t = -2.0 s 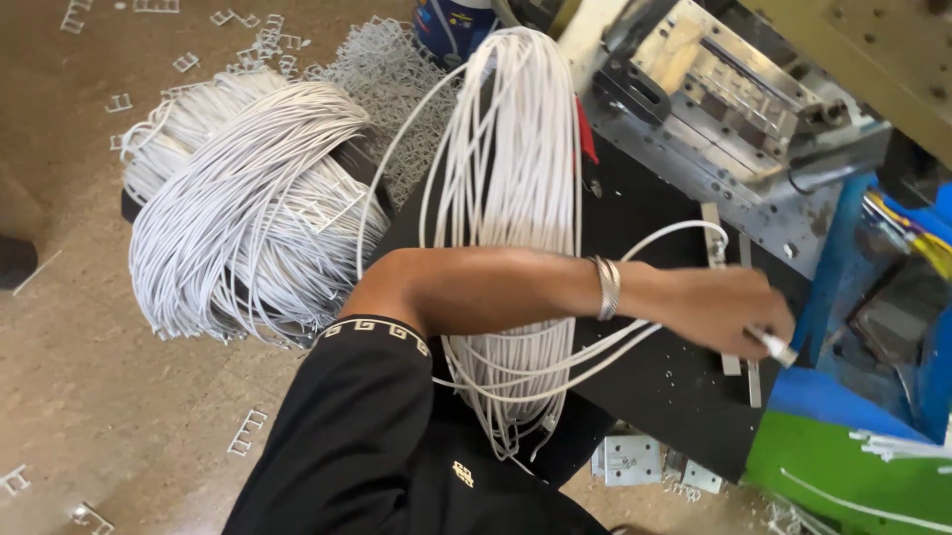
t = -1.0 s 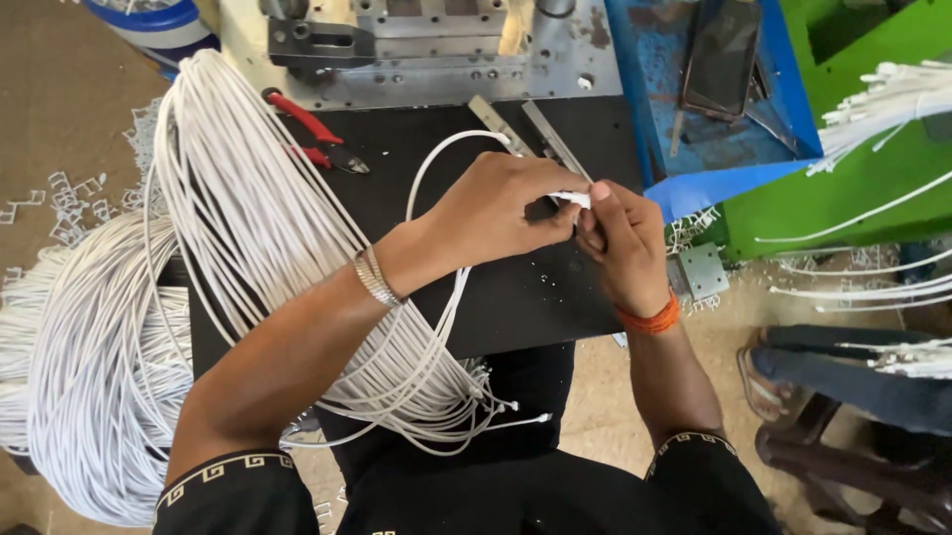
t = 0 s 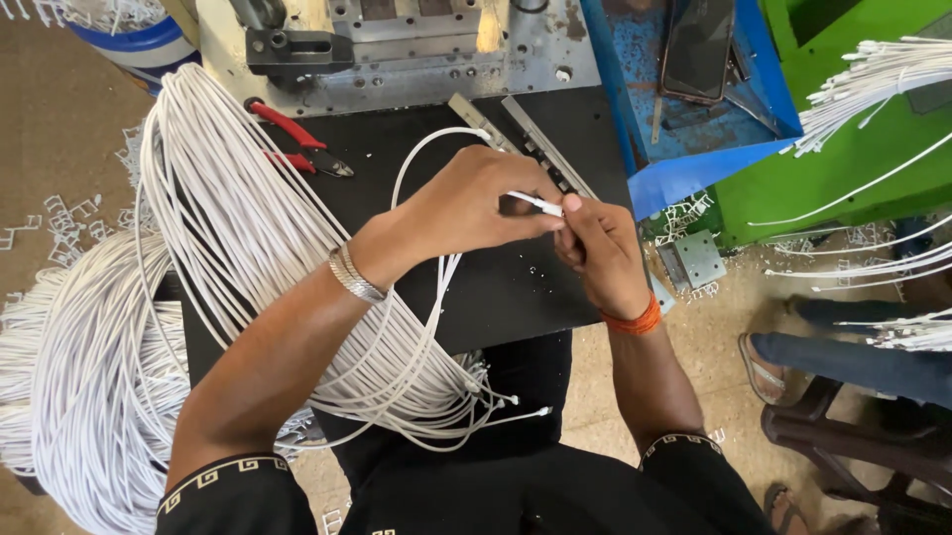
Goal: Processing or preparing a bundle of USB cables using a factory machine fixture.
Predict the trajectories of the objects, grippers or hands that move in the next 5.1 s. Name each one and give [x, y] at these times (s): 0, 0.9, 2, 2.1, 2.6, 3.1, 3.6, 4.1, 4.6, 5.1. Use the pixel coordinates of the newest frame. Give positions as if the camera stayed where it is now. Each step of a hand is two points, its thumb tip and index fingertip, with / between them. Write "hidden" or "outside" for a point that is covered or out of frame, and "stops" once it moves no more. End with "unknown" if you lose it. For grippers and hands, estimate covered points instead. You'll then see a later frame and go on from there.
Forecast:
slotted metal fixture bar: [494, 140] [539, 198] [543, 213] [543, 211] [549, 219] [533, 198] [507, 153] outside outside outside
set of four white USB cables: [443, 282] [458, 285] [452, 293] [449, 294] [447, 299] [457, 294] [460, 278] [432, 215] [419, 149] [422, 177]
left hand: [553, 223]/[551, 202] [548, 174]/[548, 176] [537, 196]/[533, 193] [540, 195]/[536, 194] [541, 201]/[535, 202] [558, 160]/[531, 152] [463, 262]/[472, 259] [442, 215]/[441, 262] [431, 112]/[431, 153] [417, 103]/[382, 141]
right hand: [579, 199]/[573, 244] [567, 244]/[585, 216] [563, 238]/[576, 222] [562, 239]/[575, 221] [562, 240]/[575, 222] [549, 229]/[563, 205] [565, 185]/[585, 184] [546, 18]/[546, 14] outside outside

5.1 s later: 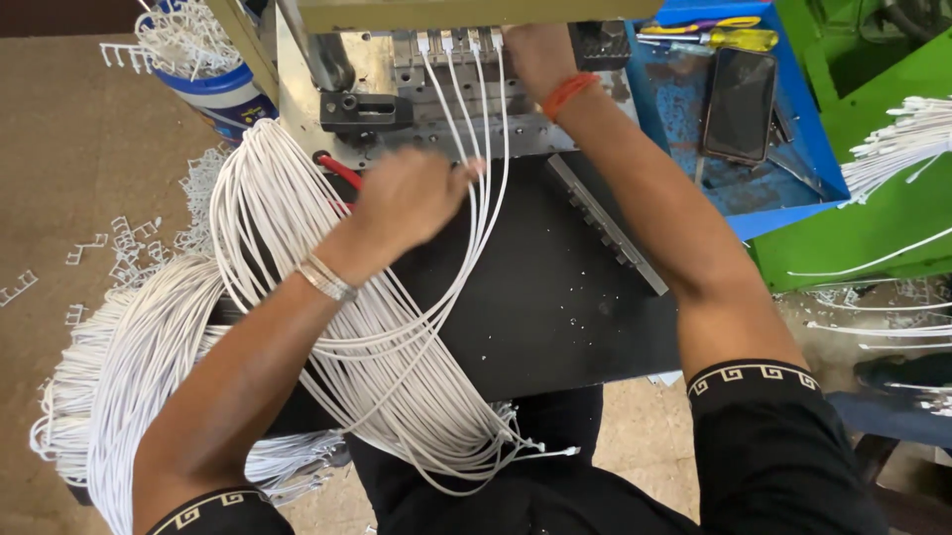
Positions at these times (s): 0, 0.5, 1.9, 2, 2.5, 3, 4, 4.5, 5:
slotted metal fixture bar: [461, 39] [478, 47] hidden hidden [486, 27] [486, 27] hidden hidden hidden
set of four white USB cables: [476, 230] [485, 231] [465, 261] stops
left hand: [479, 164]/[442, 197] [454, 103]/[457, 67] [462, 91]/[445, 48] [473, 100]/[453, 51] outside outside [264, 146]/[250, 113] [362, 425]/[363, 411] [398, 406]/[394, 383]
right hand: [508, 35]/[507, 31] [484, 51]/[506, 10] unknown

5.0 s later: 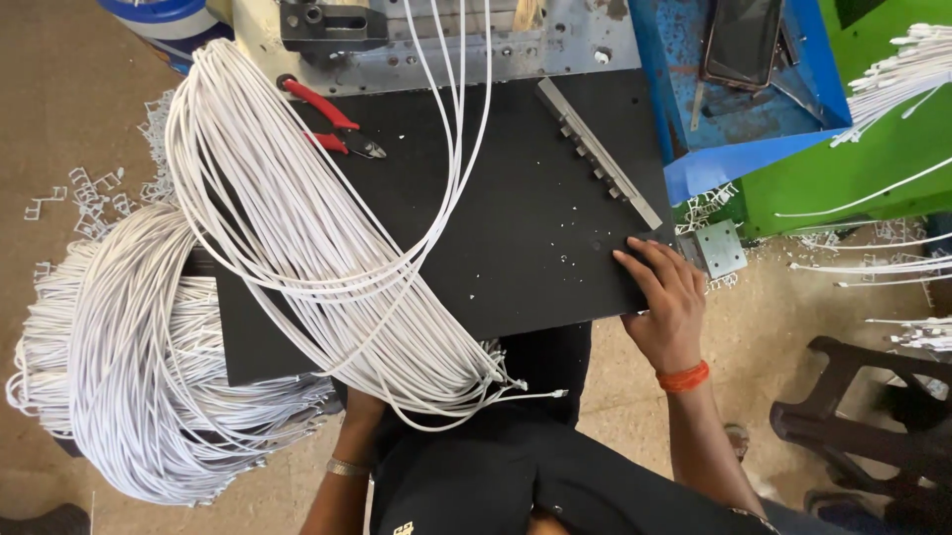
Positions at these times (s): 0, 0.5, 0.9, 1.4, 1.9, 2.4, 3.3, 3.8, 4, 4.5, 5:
slotted metal fixture bar: [598, 155] [600, 151] [590, 179] [590, 182] [589, 180] [593, 191] stops
white USB cable: hidden hidden hidden hidden hidden hidden [398, 420] [499, 411] [544, 369] [602, 294] [605, 325]
white USB cable: hidden hidden hidden hidden hidden hidden [398, 420] [499, 411] [544, 369] [602, 296] [604, 328]
white USB cable: hidden hidden hidden hidden hidden hidden [398, 420] [499, 411] [544, 369] [604, 297] [607, 329]
white USB cable: hidden hidden hidden hidden hidden hidden [398, 420] [499, 411] [544, 369] [606, 299] [608, 331]
left hand: [387, 350]/[382, 328] [402, 418]/[404, 379] [360, 375]/[369, 372] [365, 379]/[367, 366] [376, 382]/[373, 373] [365, 380]/[369, 368] [395, 422]/[400, 421] [439, 407]/[468, 404] [527, 432]/[532, 401] [565, 333]/[552, 338] [667, 249]/[671, 209]
right hand: [621, 292]/[618, 250] [623, 209]/[640, 175] [635, 233]/[632, 215] [636, 236]/[635, 225] [632, 235]/[635, 227] [574, 291]/[572, 278] [436, 454]/[395, 395] [565, 443]/[554, 435] [604, 379]/[594, 357] [691, 259]/[640, 229] [632, 286]/[597, 290]

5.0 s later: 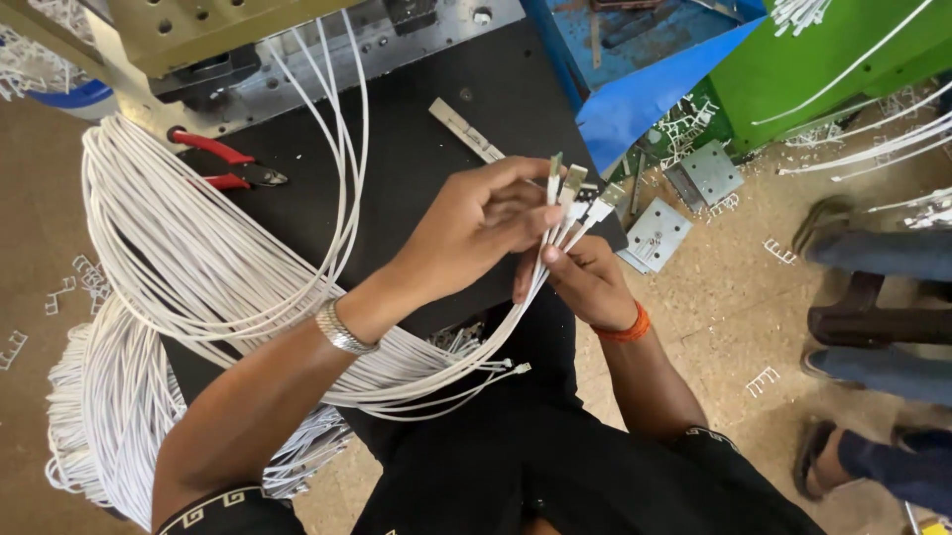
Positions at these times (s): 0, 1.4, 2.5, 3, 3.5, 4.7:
white USB cable: [524, 297] [457, 305] [430, 318] [426, 319] [403, 260] [405, 166]
white USB cable: [524, 300] [525, 321] [517, 310] [523, 312] [546, 301] [506, 262]
white USB cable: [527, 300] [528, 321] [520, 311] [526, 312] [549, 302] [531, 283]
white USB cable: [528, 302] [530, 323] [521, 313] [528, 313] [550, 303] [547, 293]
left hand: [545, 209]/[552, 162] [535, 272]/[521, 249] [504, 262]/[511, 238] [514, 250]/[518, 229] [470, 142]/[477, 130] [539, 177]/[558, 154]
right hand: [552, 248]/[522, 260] [552, 242]/[545, 279] [524, 233]/[527, 263] [538, 222]/[528, 261] [582, 218]/[550, 227] [573, 222]/[523, 211]

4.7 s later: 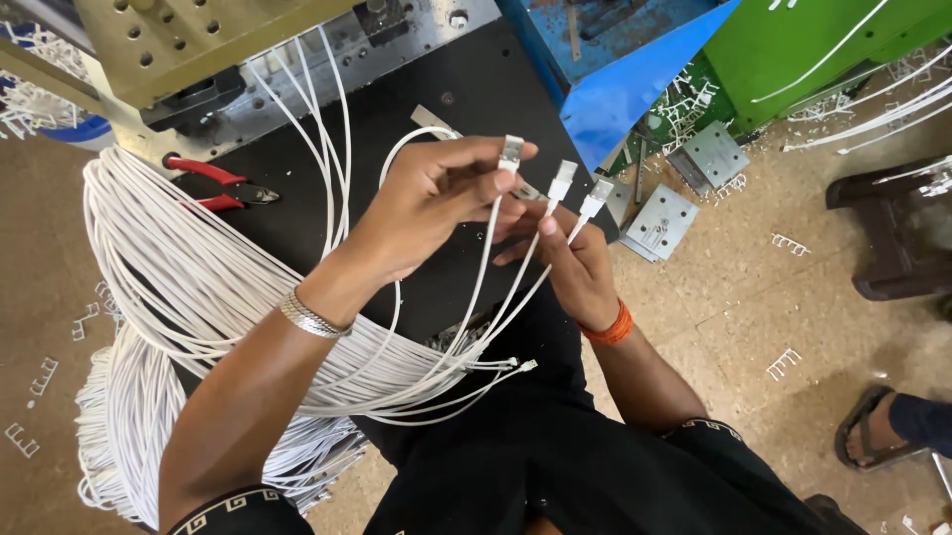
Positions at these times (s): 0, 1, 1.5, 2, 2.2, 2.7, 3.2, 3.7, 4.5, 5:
white USB cable: [485, 265] [416, 314] [413, 321] [392, 341] [392, 330] [392, 327] [398, 284] [405, 292] [403, 207] [403, 207]
white USB cable: [516, 282] [525, 314] [519, 317] [511, 307] [510, 311] [505, 315] [540, 304] [532, 299] [396, 356] [381, 365]
white USB cable: [533, 291] [536, 320] [530, 323] [515, 310] [515, 312] [510, 318] [544, 305] [537, 301] [507, 314] [490, 332]
left hand: [509, 179]/[530, 153] [519, 253]/[515, 233] [497, 260]/[504, 237] [476, 258]/[473, 250] [467, 258]/[476, 238] [467, 266]/[462, 246] [443, 153]/[447, 147] [484, 162]/[480, 164] [462, 257]/[471, 248] [442, 287]/[449, 263]
right hand: [553, 219]/[505, 211] [542, 227]/[532, 267] [528, 229]/[521, 275] [497, 226]/[508, 265] [503, 224]/[508, 274] [489, 235]/[501, 287] [584, 208]/[553, 231] [553, 225]/[526, 247] [518, 217]/[496, 259] [479, 245]/[491, 291]

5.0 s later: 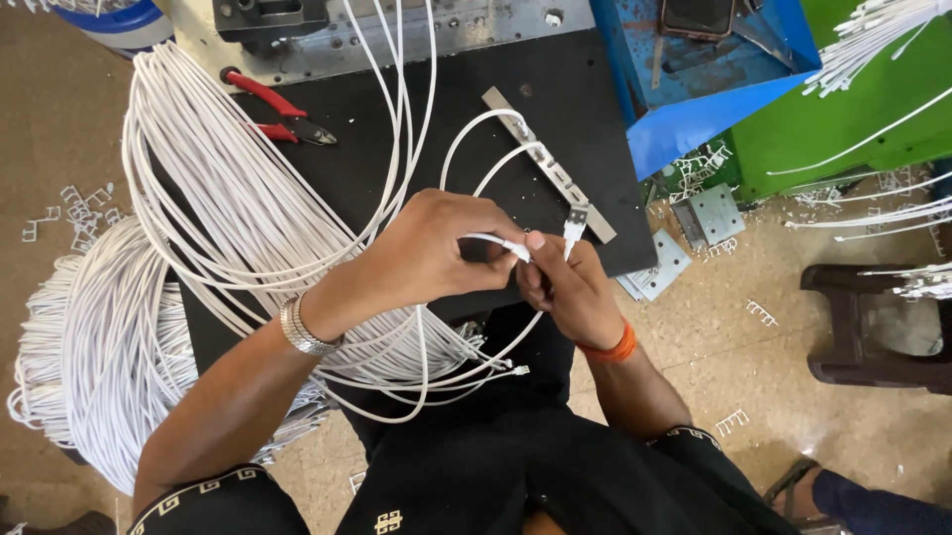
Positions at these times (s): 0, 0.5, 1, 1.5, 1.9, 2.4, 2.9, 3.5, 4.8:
white USB cable: [422, 330] [433, 339] [399, 336] [411, 340] [423, 344] [402, 346] [400, 348] [421, 301] [435, 319]
white USB cable: [533, 321] [530, 319] [522, 313] [532, 316] [538, 321] [528, 317] [526, 321] [565, 304] [569, 310]
left hand: [509, 265]/[523, 242] [526, 268]/[511, 248] [502, 267]/[502, 251] [508, 262]/[516, 243] [524, 273]/[516, 255] [505, 277]/[511, 257] [504, 270]/[503, 253] [514, 186]/[543, 151] [587, 210]/[565, 203]
right hand: [542, 234]/[540, 281] [540, 236]/[524, 274] [529, 243]/[531, 284] [535, 241]/[526, 273] [542, 247]/[532, 277] [532, 247]/[527, 285] [535, 237]/[549, 291] [637, 217]/[594, 214] [620, 233]/[575, 260]

